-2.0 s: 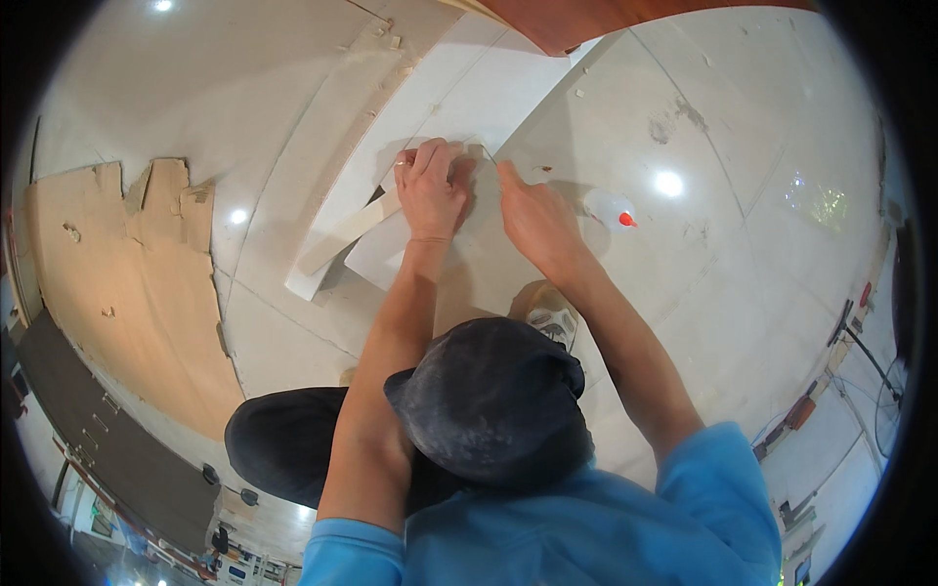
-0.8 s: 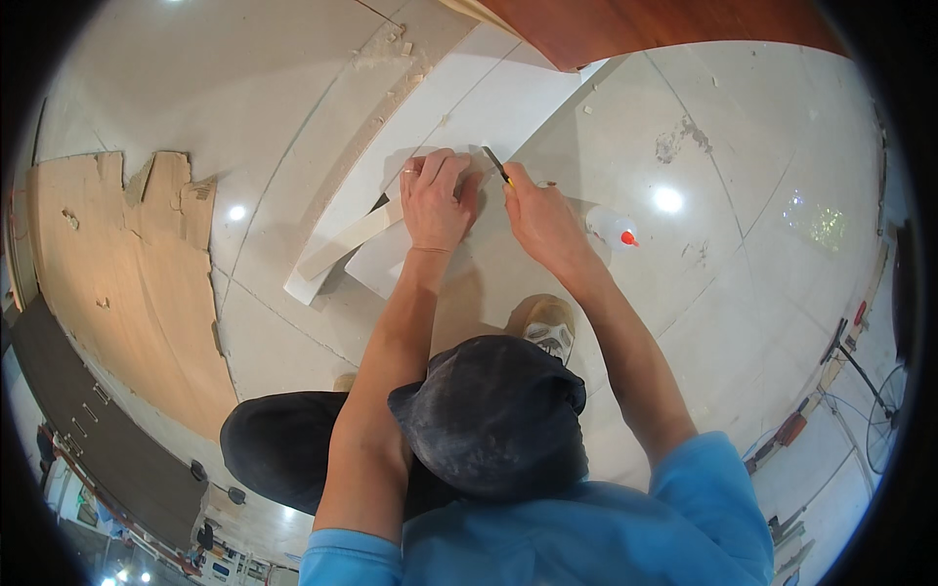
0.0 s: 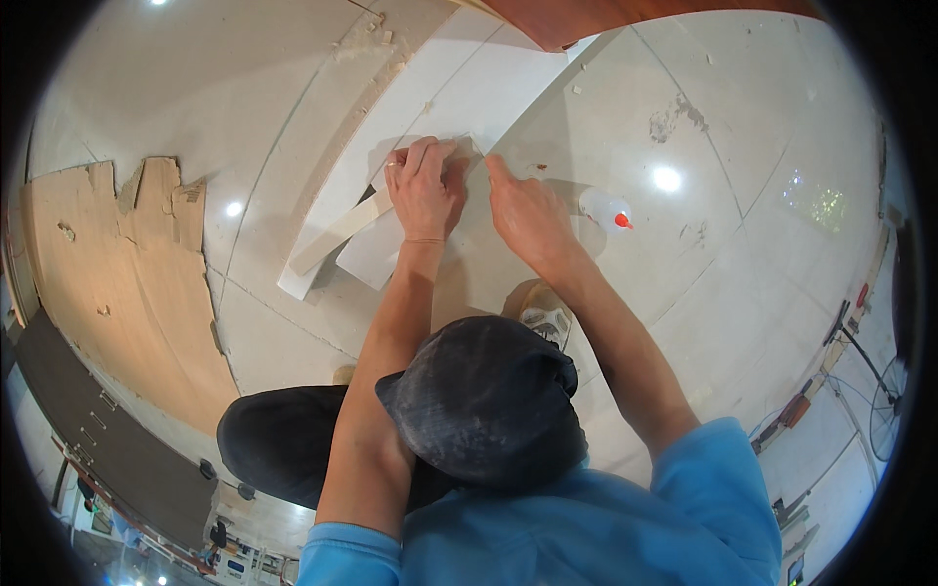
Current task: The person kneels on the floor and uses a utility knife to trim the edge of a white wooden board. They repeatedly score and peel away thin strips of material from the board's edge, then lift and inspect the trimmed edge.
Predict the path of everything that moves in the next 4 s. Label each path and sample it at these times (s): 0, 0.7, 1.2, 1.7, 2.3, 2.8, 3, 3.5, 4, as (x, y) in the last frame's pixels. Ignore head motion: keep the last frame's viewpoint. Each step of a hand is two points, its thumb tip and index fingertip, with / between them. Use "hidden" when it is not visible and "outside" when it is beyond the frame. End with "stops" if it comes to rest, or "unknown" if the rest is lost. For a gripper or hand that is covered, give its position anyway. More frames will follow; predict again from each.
yellow utility knife: (487, 160) (495, 170) (499, 167) (496, 167) (516, 187) (505, 173) stops
right hand: (497, 189)/(499, 175) (509, 206)/(507, 187) (498, 176)/(498, 158) (496, 176)/(498, 159) (509, 189)/(507, 184) (500, 183)/(505, 161) stops

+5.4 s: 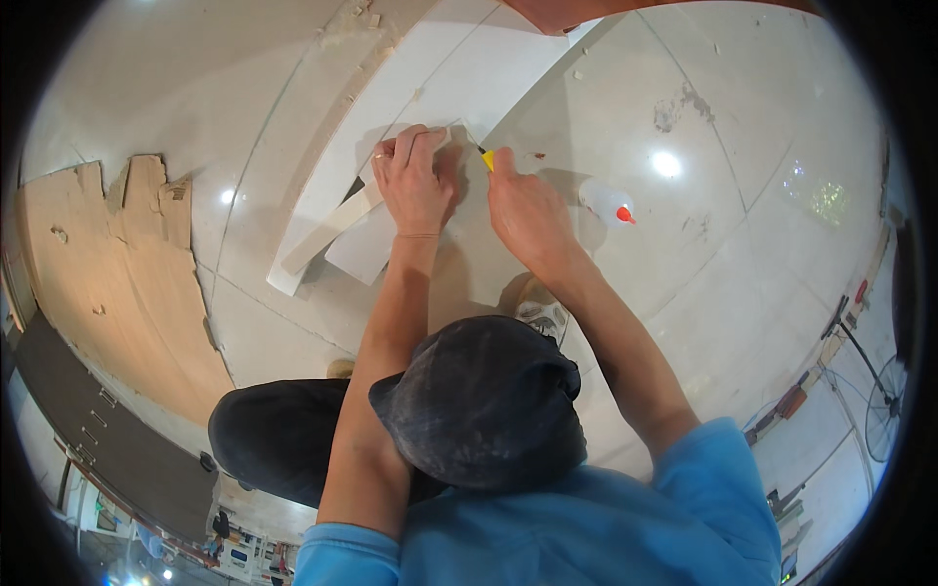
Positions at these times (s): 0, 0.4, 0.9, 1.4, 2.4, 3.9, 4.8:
right hand: (496, 186)/(506, 176) (503, 192)/(511, 180) (504, 193)/(514, 179) (503, 176)/(518, 167) (491, 168)/(506, 158) stops

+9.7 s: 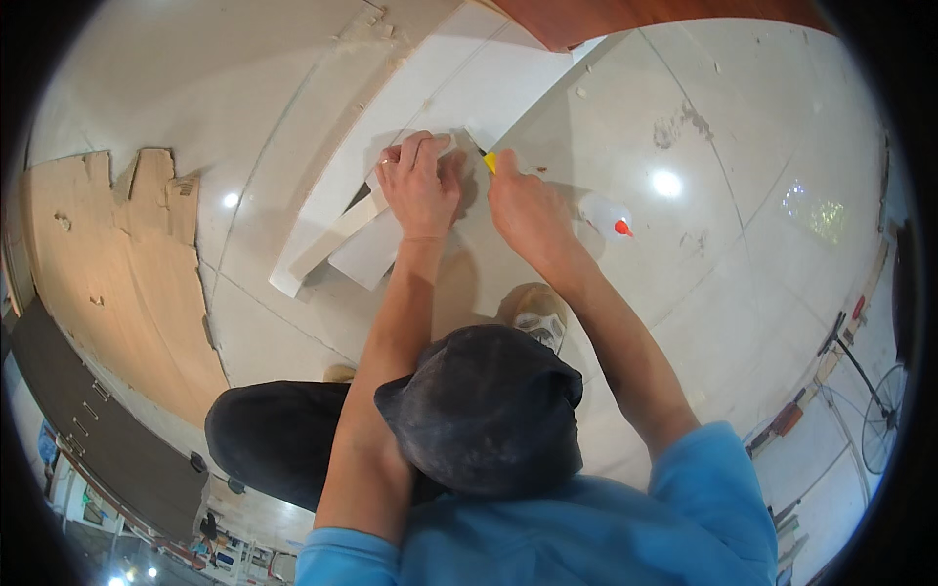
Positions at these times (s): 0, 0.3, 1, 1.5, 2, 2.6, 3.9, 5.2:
yellow utility knife: (492, 164) (503, 177) (511, 173) (497, 163) (491, 159) (501, 175) (561, 294) (561, 294)
left hand: (454, 158)/(446, 144) (454, 158)/(446, 142) (454, 155)/(444, 141) (454, 157)/(445, 141) (453, 157)/(446, 142) (453, 156)/(444, 141) (522, 187)/(513, 143) unknown
right hand: (494, 183)/(509, 177) (499, 193)/(514, 187) (502, 183)/(518, 178) (492, 173)/(509, 173) (492, 176)/(507, 169) (498, 195)/(513, 188) (487, 146)/(486, 145) unknown

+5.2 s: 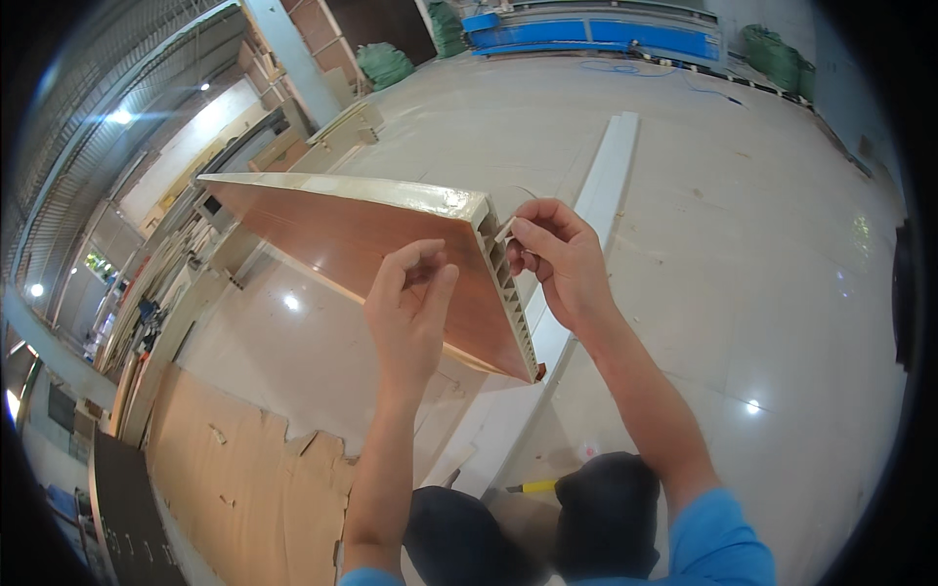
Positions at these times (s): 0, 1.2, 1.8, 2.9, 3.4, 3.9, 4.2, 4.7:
yellow utility knife: (533, 486) (533, 486) (533, 486) (556, 435) (568, 262) (546, 239) stops
long cream edging strip: (447, 475) (447, 475) (447, 475) (455, 429) (504, 269) (512, 291) (518, 299) (510, 299)
small cream offcut sliver: (506, 230) (497, 293) hidden hidden hidden hidden hidden hidden
left hand: (447, 269)/(435, 246) (448, 306)/(445, 294) (463, 463)/(454, 449) (477, 424)/(468, 408) (475, 299)/(470, 271) (497, 270)/(497, 261) (495, 269)/(493, 270) (496, 268)/(491, 272)
right hand: (523, 222)/(519, 218) (509, 283)/(510, 282) (558, 414)/(563, 406) (547, 442)/(546, 444) (508, 263)/(495, 249) (491, 246)/(499, 224) stops

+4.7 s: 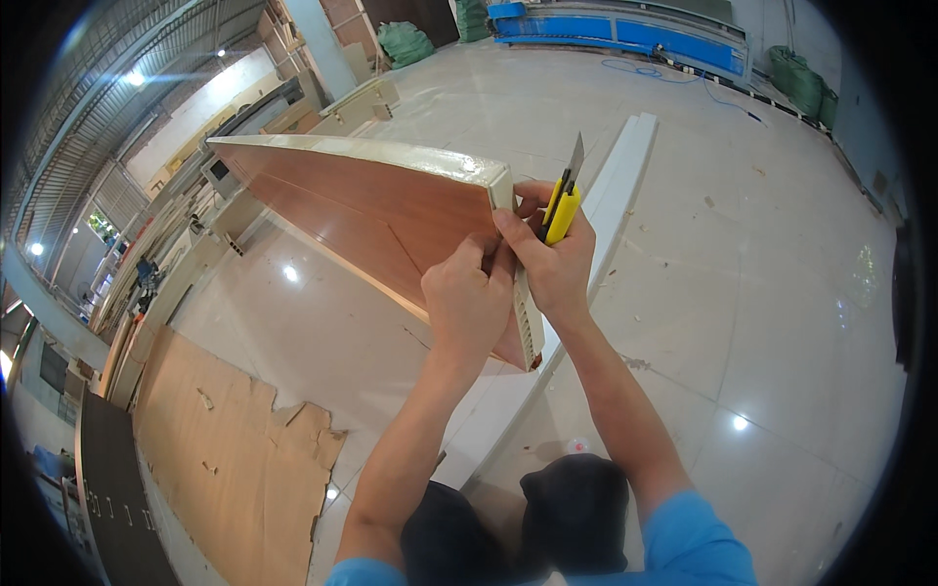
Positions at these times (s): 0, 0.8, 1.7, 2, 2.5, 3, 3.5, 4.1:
yellow utility knife: (561, 209) (550, 208) (548, 204) (548, 201) (539, 203) (540, 202) (503, 339) (536, 417)
long cream edging strip: (520, 274) (521, 275) (515, 277) (516, 276) (514, 280) (512, 281) (497, 339) (435, 434)
left hand: (505, 245)/(500, 250) (502, 245)/(497, 249) (509, 247)/(498, 252) (511, 246)/(497, 257) (510, 244)/(500, 253) (509, 252)/(498, 248) (511, 345)/(501, 316) (488, 425)/(486, 412)
right hand: (499, 215)/(513, 193) (502, 212)/(516, 190) (508, 207)/(522, 191) (506, 208)/(519, 191) (501, 209)/(518, 194) (503, 209)/(518, 196) (524, 331)/(514, 310) (525, 426)/(529, 417)

